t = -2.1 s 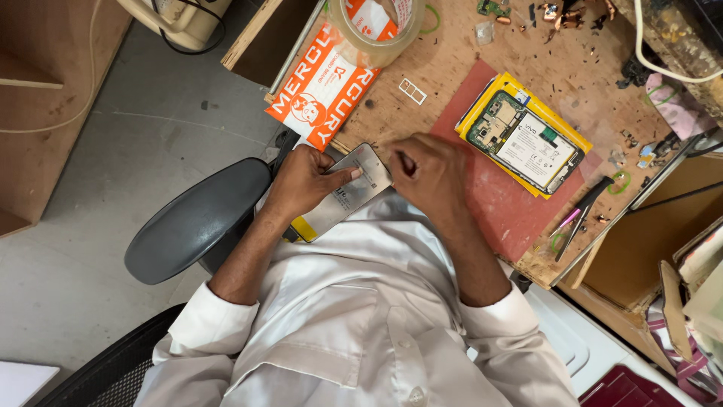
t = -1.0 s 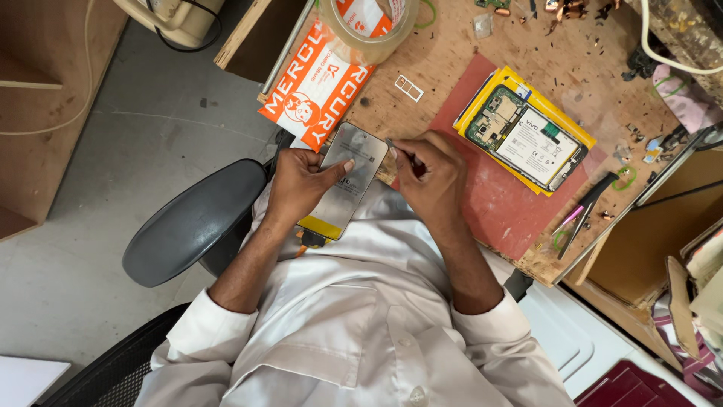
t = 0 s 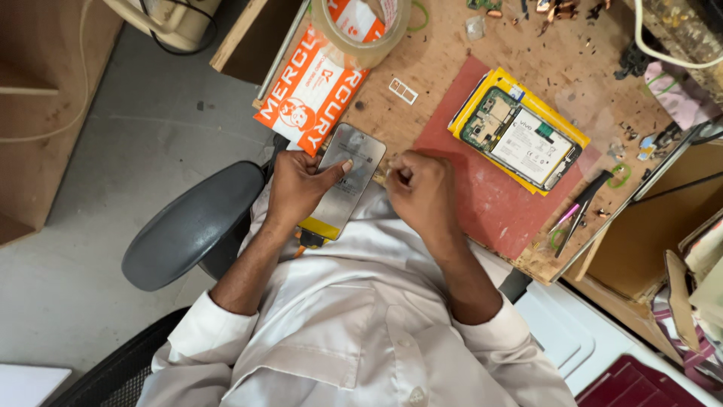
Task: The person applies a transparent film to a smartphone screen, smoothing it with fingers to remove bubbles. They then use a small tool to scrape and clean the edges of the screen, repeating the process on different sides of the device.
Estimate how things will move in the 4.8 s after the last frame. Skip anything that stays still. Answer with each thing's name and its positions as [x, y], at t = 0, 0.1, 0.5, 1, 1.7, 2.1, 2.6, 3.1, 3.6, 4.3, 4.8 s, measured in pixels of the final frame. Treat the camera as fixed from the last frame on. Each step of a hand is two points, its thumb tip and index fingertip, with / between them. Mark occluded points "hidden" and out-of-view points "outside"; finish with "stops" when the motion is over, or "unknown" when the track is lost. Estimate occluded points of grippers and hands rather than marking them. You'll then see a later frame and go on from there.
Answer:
small thin scraping blade: [390, 166] [395, 156] [389, 145] [384, 146] [383, 154] [387, 152] [383, 151] [391, 157] [382, 158] [382, 162] [389, 162]
right hand: [392, 167]/[393, 167] [396, 159]/[396, 156] [392, 153]/[397, 151] [392, 156]/[393, 146] [384, 157]/[391, 163] [391, 158]/[393, 156] [384, 157]/[392, 159] [397, 163]/[398, 158] [391, 165]/[390, 156] [386, 165]/[392, 172] [395, 170]/[394, 163]

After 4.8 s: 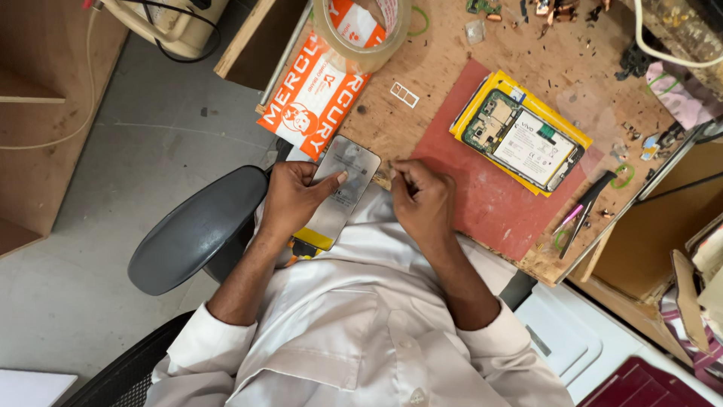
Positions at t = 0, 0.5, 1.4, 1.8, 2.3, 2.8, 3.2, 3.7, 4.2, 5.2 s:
phone screen panel with yellow strip and flex cable: [337, 193] [337, 193] [349, 199] [402, 209] [454, 177] stops
small thin scraping blade: [390, 163] [383, 163] hidden hidden hidden [506, 263] [469, 285] [498, 240] [494, 234] [505, 224]
left hand: [342, 175]/[315, 198] [343, 175]/[310, 199] [359, 189]/[346, 201] [424, 216]/[411, 199] [472, 199]/[474, 179] [461, 234]/[491, 203] [469, 290]/[470, 280] [452, 265]/[459, 232] [455, 261]/[477, 218] [450, 259]/[476, 216]
right hand: [397, 170]/[395, 164] [388, 170]/[387, 166] [438, 211]/[440, 210] [485, 263]/[490, 266] [513, 277]/[520, 281] [510, 262]/[517, 249] [469, 292]/[473, 281] [506, 244]/[507, 241] [496, 236]/[505, 237] [501, 231]/[513, 237]

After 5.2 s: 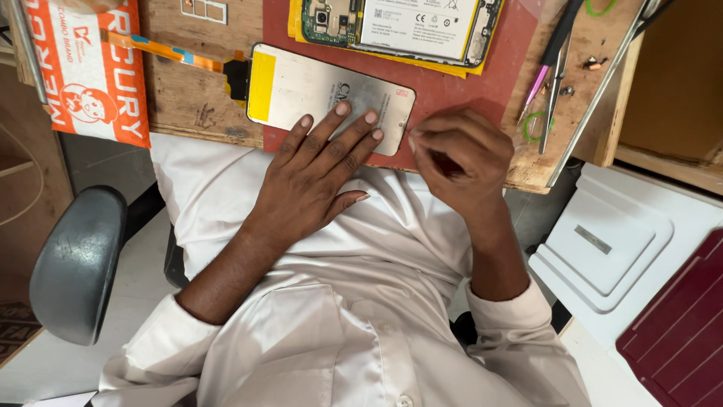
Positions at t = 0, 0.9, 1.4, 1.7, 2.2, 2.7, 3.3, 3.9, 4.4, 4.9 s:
phone screen panel with yellow strip and flex cable: [330, 99] [330, 99] [330, 99] [330, 99] [330, 99] [330, 99] [330, 99] [314, 112] stops
small thin scraping blade: [410, 131] [402, 153] [406, 144] [410, 135] [422, 100] [424, 104] [423, 102] [420, 118] [400, 124] [400, 125]
left hand: [368, 197]/[377, 134] [368, 197]/[378, 133] [368, 196]/[378, 132] [369, 196]/[379, 132] [369, 195]/[378, 133] [369, 196]/[379, 132] [366, 192]/[378, 132] [329, 172]/[352, 106] [340, 173]/[351, 129] [338, 172]/[352, 129]
right hand: [411, 141]/[423, 145] [409, 153]/[415, 151] [412, 137]/[424, 142] [411, 133]/[425, 139] [428, 104]/[440, 107] [429, 106]/[437, 107] [430, 102]/[439, 101] [426, 115]/[432, 107] [405, 117]/[412, 116] [415, 118]/[412, 116]

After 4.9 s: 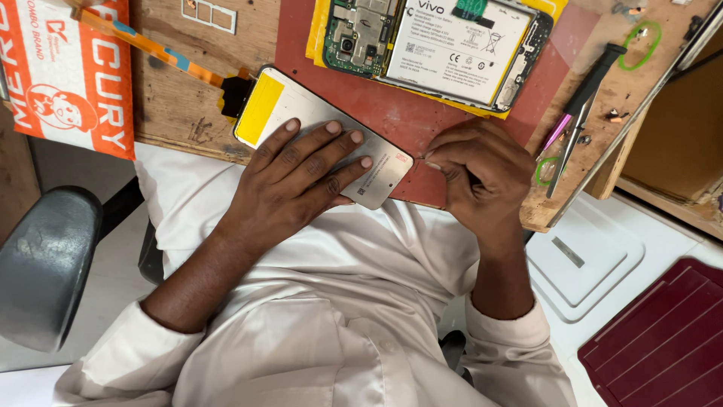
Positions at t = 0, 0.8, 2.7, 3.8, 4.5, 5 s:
phone screen panel with yellow strip and flex cable: [323, 137] [313, 148] [426, 110] [409, 130] stops
small thin scraping blade: [420, 159] [450, 168] hidden [355, 187] stops
left hand: [348, 198]/[367, 158] [335, 195]/[352, 176] unknown
right hand: [436, 152]/[435, 153] [462, 160]/[467, 162] [450, 142]/[444, 164] [359, 191]/[360, 191] stops

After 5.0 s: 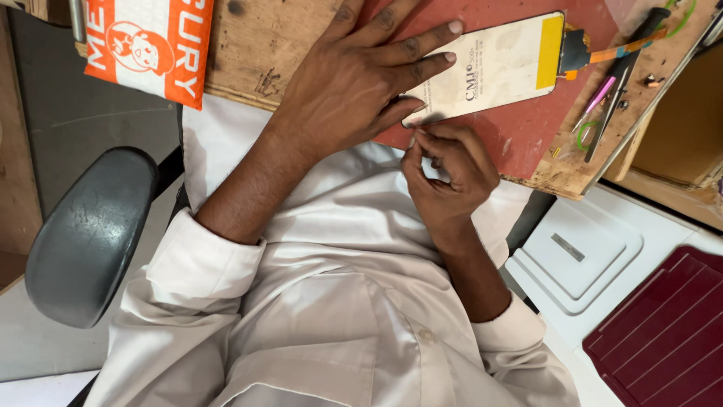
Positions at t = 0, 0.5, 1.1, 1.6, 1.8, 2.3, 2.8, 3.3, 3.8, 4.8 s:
small thin scraping blade: [412, 130] [413, 130] [391, 146] [419, 133] [416, 130] [420, 128] [417, 133] [420, 126] stops
right hand: [413, 136]/[420, 132] [420, 136]/[424, 127] [398, 145]/[406, 154] [425, 139]/[434, 133] [420, 135]/[429, 133] stops

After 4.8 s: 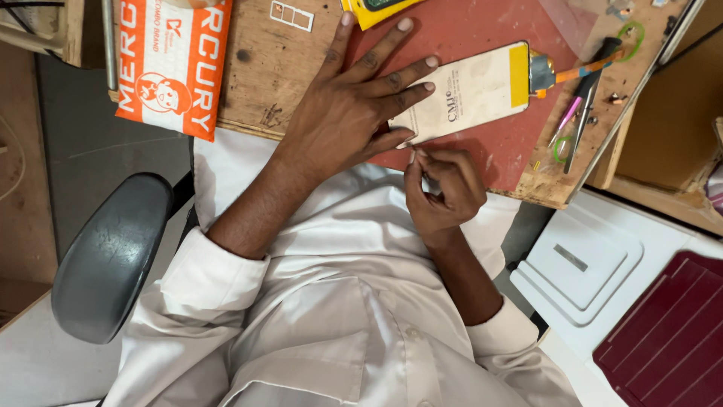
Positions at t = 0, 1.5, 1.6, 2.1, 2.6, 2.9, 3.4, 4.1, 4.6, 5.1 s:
phone screen panel with yellow strip and flex cable: [456, 95] [456, 95] [456, 95] [456, 95] [456, 95] [456, 95] [456, 95] [472, 98] [470, 91] [470, 91]
small thin scraping blade: [411, 147] [413, 147] [396, 155] [433, 138] [433, 138] [437, 139] [445, 135] [503, 128] [493, 129] [481, 131]
left hand: [406, 147]/[428, 92] [404, 145]/[427, 90] [404, 145]/[426, 91] [406, 143]/[427, 87] [406, 142]/[427, 85] [405, 142]/[427, 84] [405, 141]/[426, 87] [423, 152]/[453, 90] [439, 157]/[466, 106] [436, 161]/[467, 105]
right hand: [411, 153]/[418, 159] [413, 152]/[419, 156] [408, 153]/[413, 162] [429, 143]/[437, 153] [429, 145]/[438, 155] [435, 141]/[443, 148] [448, 139]/[454, 146] [509, 133]/[519, 127] [498, 137]/[508, 135] [483, 141]/[495, 140]

